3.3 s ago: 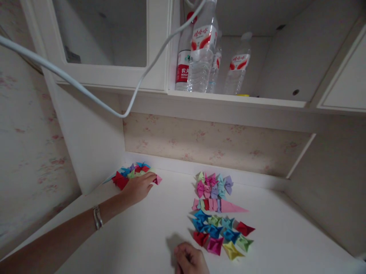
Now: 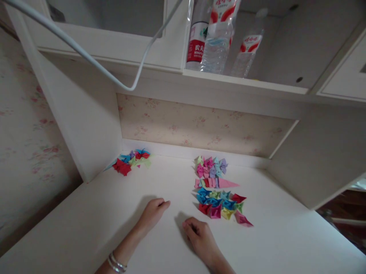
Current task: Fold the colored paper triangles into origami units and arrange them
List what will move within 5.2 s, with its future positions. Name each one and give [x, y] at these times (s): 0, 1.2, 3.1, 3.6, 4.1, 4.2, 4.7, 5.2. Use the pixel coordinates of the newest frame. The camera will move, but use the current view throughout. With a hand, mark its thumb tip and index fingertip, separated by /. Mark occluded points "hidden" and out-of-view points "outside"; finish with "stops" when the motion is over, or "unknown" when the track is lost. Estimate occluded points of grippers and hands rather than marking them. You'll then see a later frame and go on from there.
red origami bow: [121, 166] [121, 166] [121, 164] [127, 166] [143, 166] [146, 167] [179, 201] [177, 204]
left hand: [171, 201]/[161, 209] [162, 190]/[160, 208] unknown
right hand: [185, 222]/[185, 233] [186, 221]/[188, 234] [123, 168]/[123, 159] [129, 165]/[129, 162] unknown

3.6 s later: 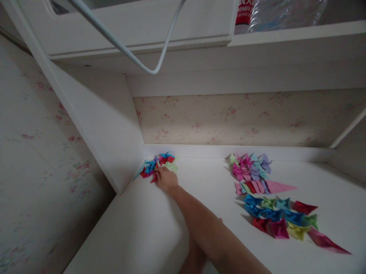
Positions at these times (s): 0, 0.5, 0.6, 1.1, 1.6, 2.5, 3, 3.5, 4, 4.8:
red origami bow: [156, 175] [175, 176] [179, 176] [235, 223] [232, 227] [235, 227] [281, 197] [290, 176] [280, 174] [284, 177]

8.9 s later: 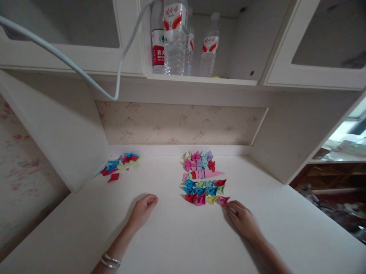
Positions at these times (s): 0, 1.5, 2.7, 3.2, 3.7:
red origami boat: [114, 177] [127, 177] [233, 186] [230, 187] [230, 187]
left hand: [158, 198]/[159, 200] [129, 175]/[126, 174] [229, 183]/[232, 183] [220, 177]/[221, 178] [156, 199]/[157, 199]
right hand: [228, 208]/[224, 207] [213, 223]/[209, 223] [214, 216]/[212, 223] [214, 218]/[210, 221] [207, 220]/[204, 220]

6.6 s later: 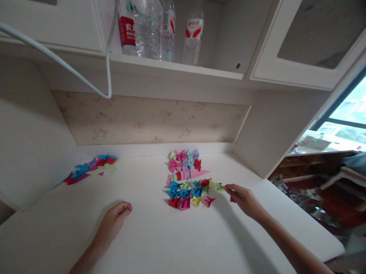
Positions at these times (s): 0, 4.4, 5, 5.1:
light green origami boat: [216, 186] [219, 193] stops
red origami boat: [110, 161] [121, 170] [123, 168] [125, 169]
left hand: [132, 208]/[131, 212] [119, 172]/[122, 168] [124, 166]/[124, 168] [127, 167]/[126, 169]
right hand: [228, 189]/[223, 190] [131, 219]/[134, 229] stops

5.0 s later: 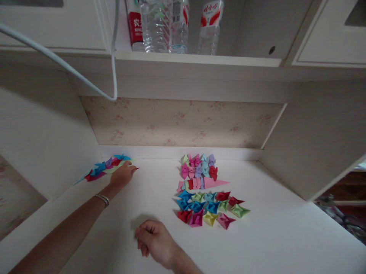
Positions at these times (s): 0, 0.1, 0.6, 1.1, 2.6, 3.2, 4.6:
red origami boat: [135, 169] [137, 171] [152, 197] [161, 200] [253, 232] [250, 227] [246, 226]
left hand: [135, 168]/[136, 169] [138, 170]/[138, 171] [145, 195]/[148, 193] [162, 202]/[167, 196] [244, 221]/[247, 223] [241, 219]/[241, 219] [224, 218]/[223, 218]
right hand: [136, 229]/[137, 240] [135, 230]/[137, 240] [134, 231]/[137, 244] [133, 234]/[136, 247] [133, 243]/[131, 247] [133, 241]/[132, 247] unknown

